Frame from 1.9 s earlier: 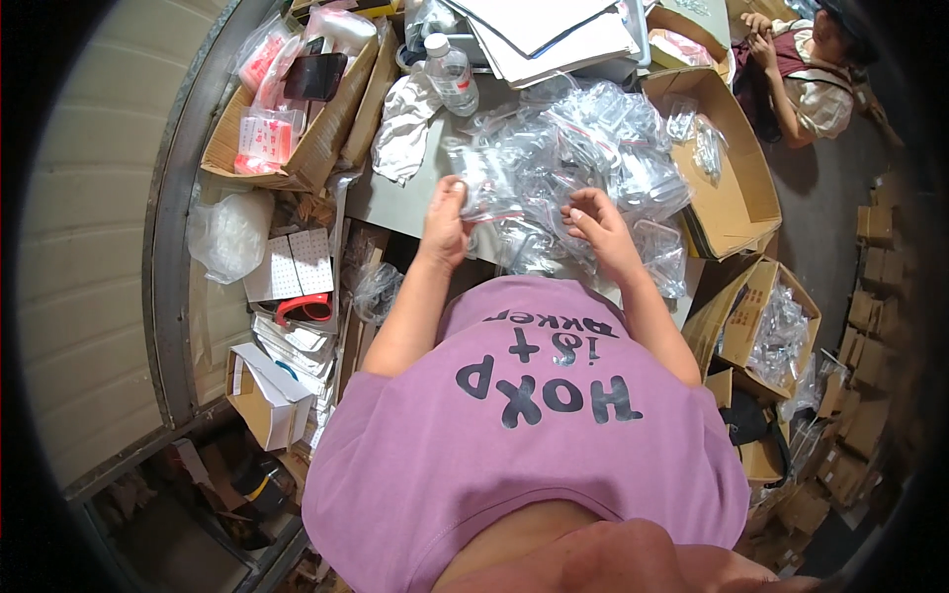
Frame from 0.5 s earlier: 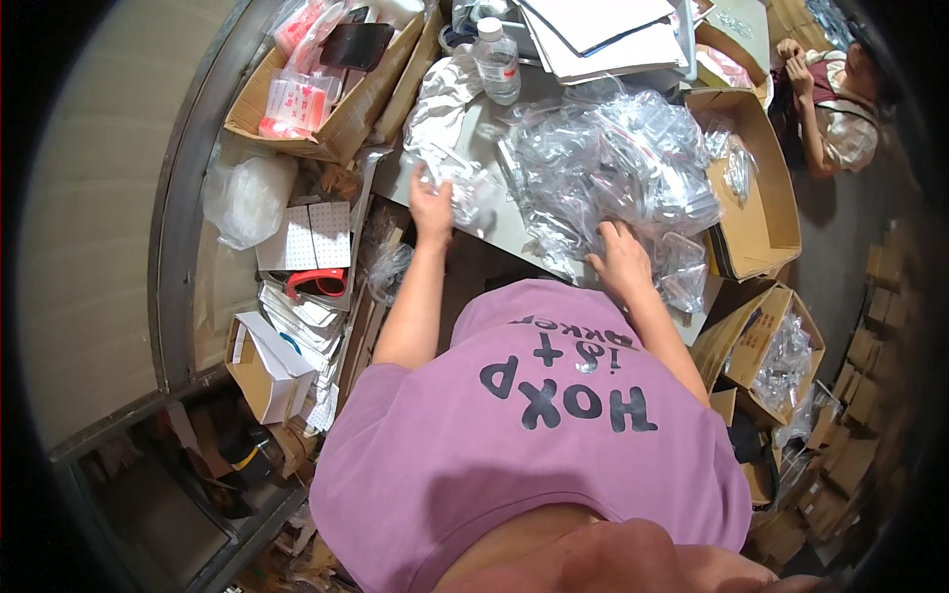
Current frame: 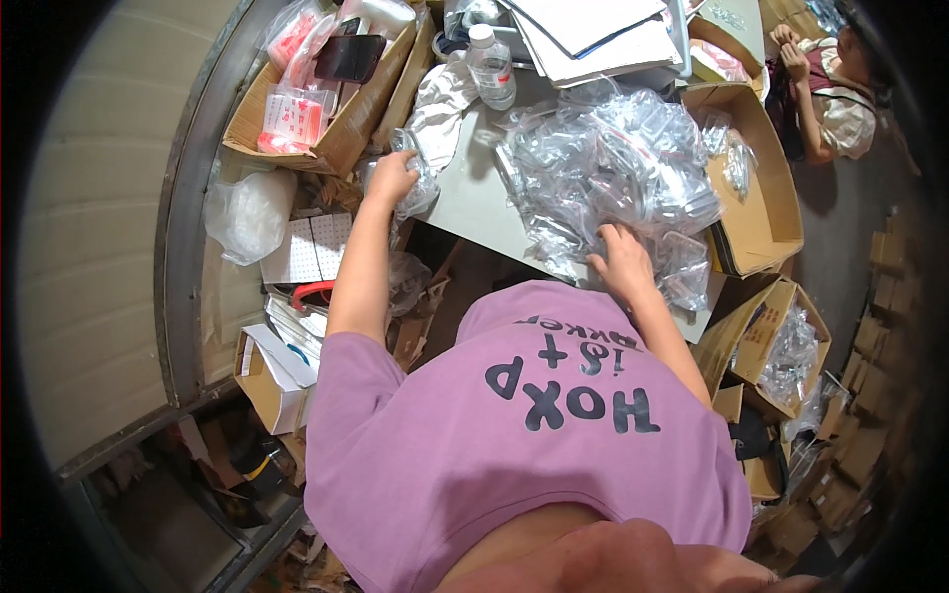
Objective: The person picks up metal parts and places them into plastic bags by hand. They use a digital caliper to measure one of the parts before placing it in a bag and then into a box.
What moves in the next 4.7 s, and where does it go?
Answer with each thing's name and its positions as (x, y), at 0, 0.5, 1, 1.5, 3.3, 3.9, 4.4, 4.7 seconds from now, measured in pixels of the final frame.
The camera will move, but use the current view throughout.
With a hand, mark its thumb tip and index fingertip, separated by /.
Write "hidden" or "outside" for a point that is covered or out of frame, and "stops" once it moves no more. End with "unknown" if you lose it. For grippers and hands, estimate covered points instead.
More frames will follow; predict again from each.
clear bag of metal handles: (411, 184) (397, 194) (523, 226) (545, 253) (442, 153) stops
clear bag of metal handles: hidden hidden hidden hidden hidden (582, 246) (655, 264) (678, 255)
left hand: (413, 180)/(416, 165) (398, 196)/(403, 192) (515, 233)/(510, 199) (441, 170)/(429, 156) (472, 224)/(457, 216) (545, 236)/(535, 229) (615, 254)/(611, 228) (629, 258)/(627, 240)
right hand: (595, 258)/(604, 234) (594, 257)/(603, 235) (537, 230)/(525, 213) (562, 222)/(549, 215) (612, 239)/(607, 240) (608, 282)/(607, 249) (648, 262)/(644, 261) (649, 264)/(654, 253)

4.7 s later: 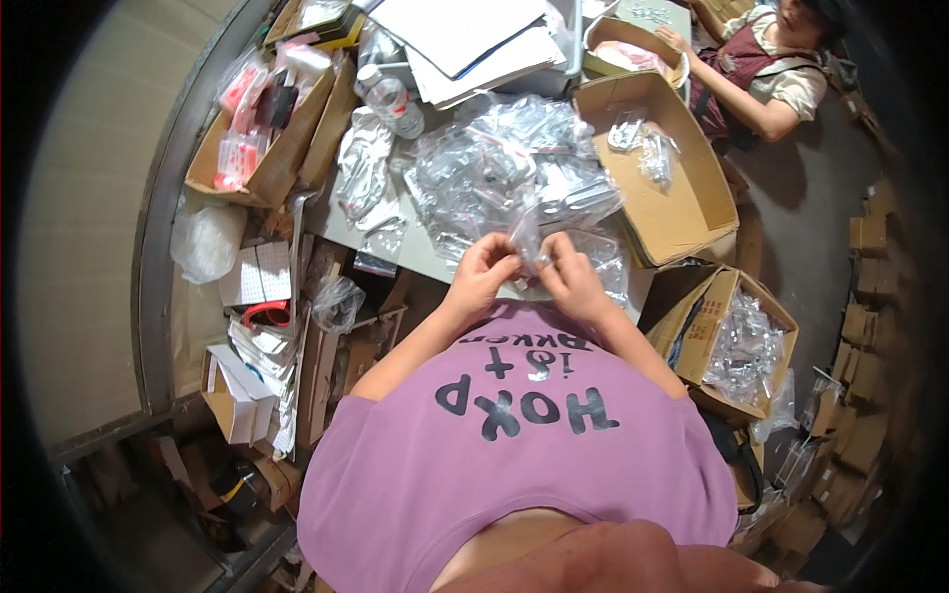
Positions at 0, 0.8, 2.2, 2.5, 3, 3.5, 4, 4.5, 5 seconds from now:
clear bag of metal handles: (526, 240) (532, 225) (367, 191) (365, 182) (365, 182) (365, 182) (365, 182) hidden hidden
clear bag of metal handles: hidden hidden (586, 284) (588, 275) (575, 245) (563, 240) (509, 233) (426, 220) (363, 178)
clear bag of metal handles: hidden hidden hidden hidden hidden hidden (566, 252) (568, 264) (590, 269)
left hand: (518, 260)/(517, 242) (510, 238)/(506, 214) (375, 209)/(369, 204) (419, 213)/(412, 203) (554, 263)/(554, 237) (529, 242)/(532, 243) (486, 212)/(499, 215) (458, 215)/(475, 210) (499, 214)/(514, 211)
right hand: (540, 263)/(547, 252) (576, 225)/(569, 242) (601, 294)/(604, 265) (608, 270)/(613, 262) (606, 229)/(593, 213) (608, 237)/(618, 237) (605, 243)/(613, 230) (608, 243)/(609, 236) (653, 228)/(635, 259)

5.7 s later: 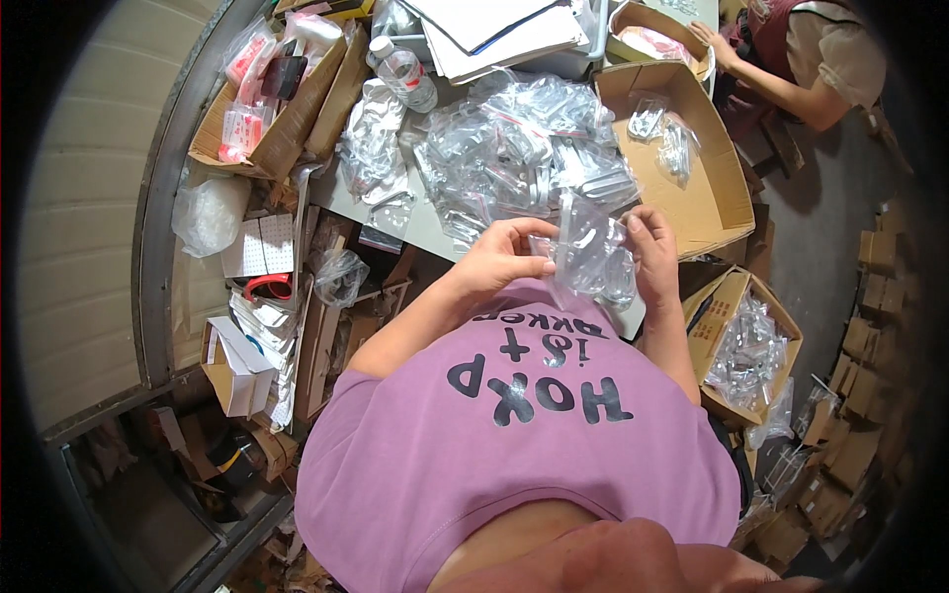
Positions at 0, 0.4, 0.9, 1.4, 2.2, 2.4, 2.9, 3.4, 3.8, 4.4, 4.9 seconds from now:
clear bag of metal handles: (587, 252) (362, 141) (359, 144) (359, 144) (359, 144) (359, 144) hidden hidden hidden hidden hidden
clear bag of metal handles: hidden (611, 262) (612, 254) (566, 226) (585, 230) (584, 229) (468, 165) (384, 138) (384, 138) hidden hidden
clear bag of metal handles: hidden hidden hidden hidden hidden hidden (610, 255) (608, 253) (592, 238) (384, 137) (379, 131)
clear bag of metal handles: hidden hidden hidden hidden hidden hidden hidden hidden hidden (606, 252) (601, 216)
left hand: (551, 268)/(558, 239) (372, 152)/(354, 140) (524, 244)/(535, 225) (555, 246)/(563, 215) (552, 241)/(566, 222) (559, 241)/(567, 220) (454, 171)/(454, 156) (425, 166)/(413, 150) (567, 250)/(567, 219) (387, 148)/(382, 143) (560, 231)/(564, 206)
right hand: (635, 220)/(625, 222) (618, 281)/(638, 280) (619, 281)/(624, 267) (601, 292)/(596, 280) (607, 256)/(609, 226) (608, 256)/(612, 228) (628, 235)/(627, 226) (599, 272)/(627, 243) (604, 269)/(606, 247) (620, 217)/(611, 218) (628, 237)/(628, 235)

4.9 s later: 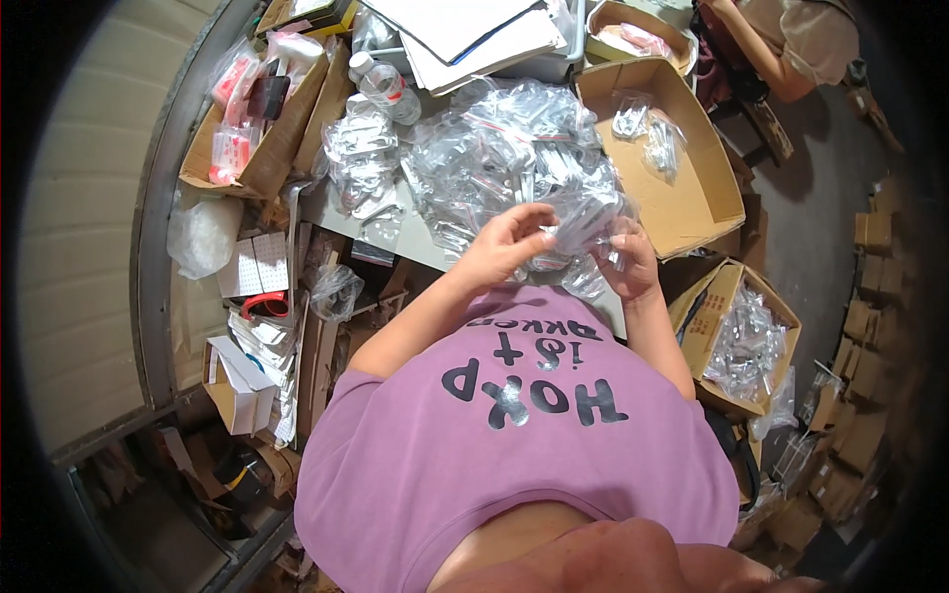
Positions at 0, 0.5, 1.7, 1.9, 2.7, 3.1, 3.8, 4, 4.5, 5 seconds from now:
clear bag of metal handles: (584, 219) (576, 218) (362, 153) (362, 153) hidden hidden hidden hidden hidden hidden
clear bag of metal handles: hidden hidden (567, 242) (527, 231) (359, 153) (359, 153) (359, 153) (359, 153) (359, 153) hidden
clear bag of metal handles: hidden hidden hidden hidden (603, 231) (590, 244) (542, 231) (529, 219) (467, 204) (337, 145)
left hand: (547, 237)/(551, 211) (543, 233)/(545, 212) (545, 242)/(550, 229) (496, 223)/(498, 213) (533, 246)/(541, 236) (558, 239)/(558, 211) (502, 231)/(508, 202) (475, 214)/(488, 191) (449, 218)/(473, 209) (330, 158)/(344, 149)
right hand: (617, 237)/(616, 236) (625, 229)/(626, 232) (594, 242)/(603, 242) (597, 231)/(603, 228) (622, 241)/(622, 245) (646, 257)/(640, 255) (614, 234)/(612, 232) (603, 229)/(600, 227) (550, 221)/(547, 217) (599, 202)/(610, 204)

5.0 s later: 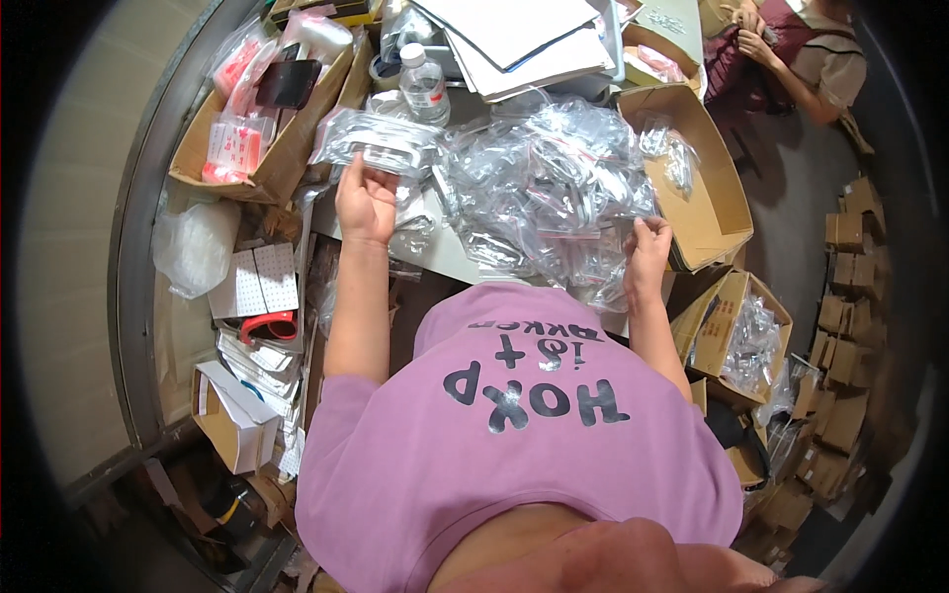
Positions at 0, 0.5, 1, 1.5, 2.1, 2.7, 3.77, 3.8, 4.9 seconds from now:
clear bag of metal handles: hidden (610, 188) (618, 212) (559, 210) (568, 199) (538, 218) (563, 248) (557, 235) (397, 132)
left hand: (361, 159)/(375, 150) (492, 182)/(496, 169) (540, 220)/(551, 209) (546, 222)/(548, 218) (526, 208)/(524, 200) (521, 213)/(532, 204) (533, 246)/(560, 218) (522, 233)/(545, 206) (407, 141)/(397, 139)
right hand: (635, 219)/(643, 221) (627, 219)/(630, 202) (636, 239)/(634, 219) (580, 251)/(579, 228) (596, 248)/(599, 224) (558, 258)/(551, 241) (596, 245)/(595, 237) (595, 236)/(596, 230) (579, 191)/(592, 177)

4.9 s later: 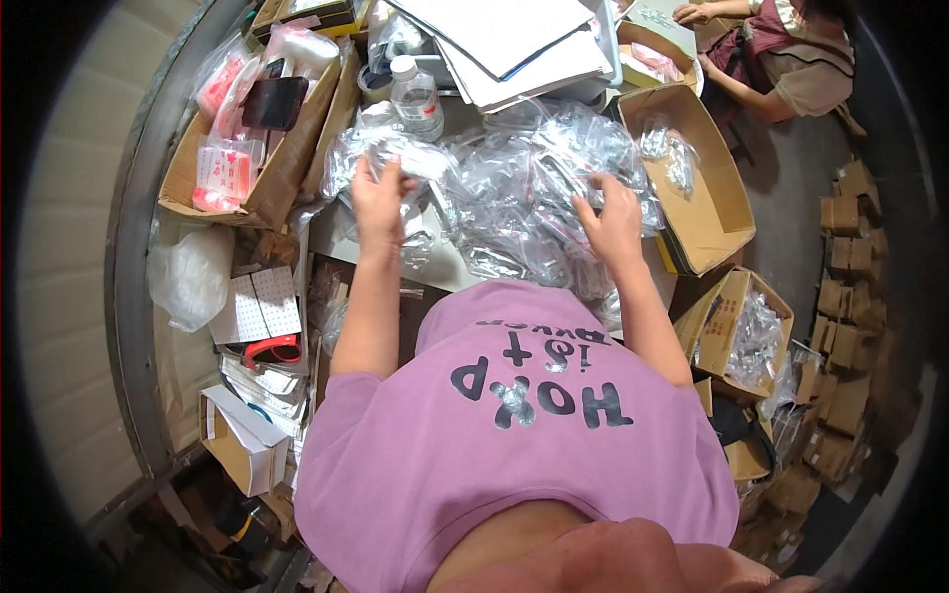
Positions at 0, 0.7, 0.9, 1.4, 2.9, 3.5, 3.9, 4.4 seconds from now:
clear bag of metal handles: (393, 157) (378, 163) (370, 147) stops
clear bag of metal handles: hidden hidden (591, 144) (574, 206) (550, 208) (573, 219) (563, 233) (425, 202)
left hand: (402, 157)/(391, 154) (415, 166)/(405, 163) (415, 168)/(402, 155) (543, 230)/(543, 192) (537, 221)/(542, 195) (527, 229)/(530, 191) (538, 241)/(527, 193) (430, 204)/(403, 177)
right hand: (581, 200)/(593, 186) (580, 184)/(596, 159) (596, 158)/(601, 152) (627, 170)/(615, 170) (589, 245)/(587, 230) (622, 240)/(630, 238) (604, 236)/(613, 242) (615, 189)/(618, 176)

